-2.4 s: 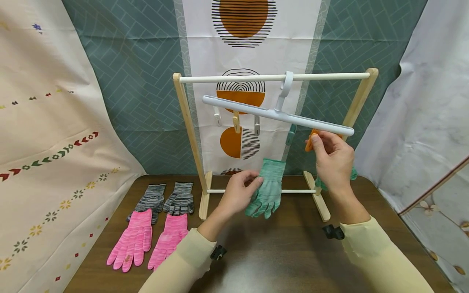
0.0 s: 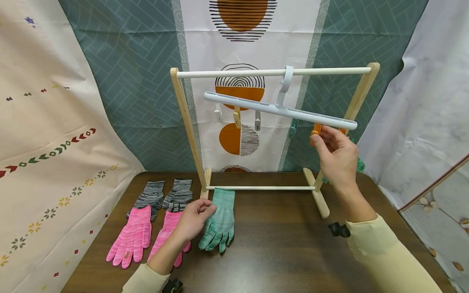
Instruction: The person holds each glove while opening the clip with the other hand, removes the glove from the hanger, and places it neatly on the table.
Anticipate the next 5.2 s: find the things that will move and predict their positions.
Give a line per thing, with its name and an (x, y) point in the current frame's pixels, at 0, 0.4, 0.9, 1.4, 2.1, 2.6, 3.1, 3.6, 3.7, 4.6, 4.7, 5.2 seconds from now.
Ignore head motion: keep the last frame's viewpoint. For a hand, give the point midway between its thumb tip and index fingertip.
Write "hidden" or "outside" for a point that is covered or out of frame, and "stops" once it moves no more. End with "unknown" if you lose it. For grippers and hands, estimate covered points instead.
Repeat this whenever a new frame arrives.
green knit glove: (221, 221) (216, 226) (214, 230) (215, 234) (214, 237) stops
left hand: (213, 207) (209, 212) (205, 215) (203, 220) (201, 223) (200, 221) (195, 210) (195, 197) (195, 195) (210, 186) (213, 186) (226, 184)
right hand: (315, 131) (315, 131) (315, 131) (316, 132) (316, 137) (315, 143) (323, 150) (333, 154) (335, 154) (350, 145) (349, 144) (343, 137)

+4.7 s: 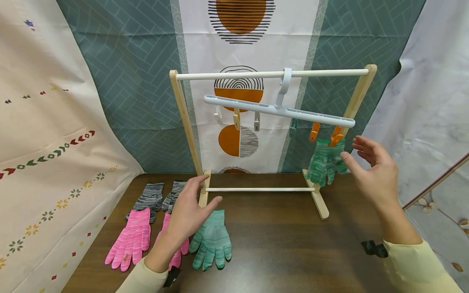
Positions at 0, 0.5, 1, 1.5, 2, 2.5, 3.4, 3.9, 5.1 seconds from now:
green knit glove: (325, 161) (325, 161) (325, 161) (322, 169) (312, 173) (299, 175) (291, 177) stops
pale blue clip hanger: (278, 111) (278, 111) (278, 111) (277, 111) (264, 111) (248, 112) stops
left hand: (212, 187) (226, 185) (233, 187) (243, 185) (258, 179) (270, 167) (278, 168) stops
right hand: (348, 145) (342, 138) (333, 135) (330, 137) (317, 139) (300, 139) (296, 139) stops

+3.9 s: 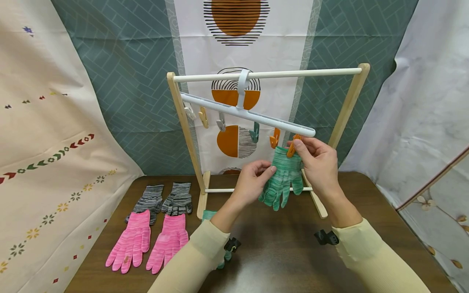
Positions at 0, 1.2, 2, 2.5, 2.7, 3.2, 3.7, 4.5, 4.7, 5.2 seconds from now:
green knit glove: (283, 177) (282, 177) (280, 180) (273, 182) (269, 183) (261, 187) (255, 190) (252, 197) (252, 201) (251, 206)
pale blue clip hanger: (241, 113) (242, 113) (243, 112) (245, 113) (246, 113) (248, 112) (249, 111) stops
left hand: (274, 168) (273, 169) (271, 170) (265, 173) (261, 174) (253, 176) (247, 176) (242, 181) (242, 183) (241, 189)
right hand: (291, 139) (293, 139) (294, 139) (296, 137) (297, 137) (299, 139) (301, 139) (306, 140) (306, 140) (310, 143)

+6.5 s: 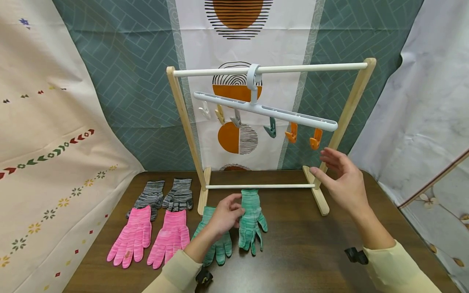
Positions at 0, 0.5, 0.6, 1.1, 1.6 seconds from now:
green knit glove: (251, 221) (249, 225) (249, 226) (250, 229) (251, 231)
left hand: (241, 202) (238, 206) stops
right hand: (316, 159) (314, 167) (315, 168) (315, 172) (315, 173)

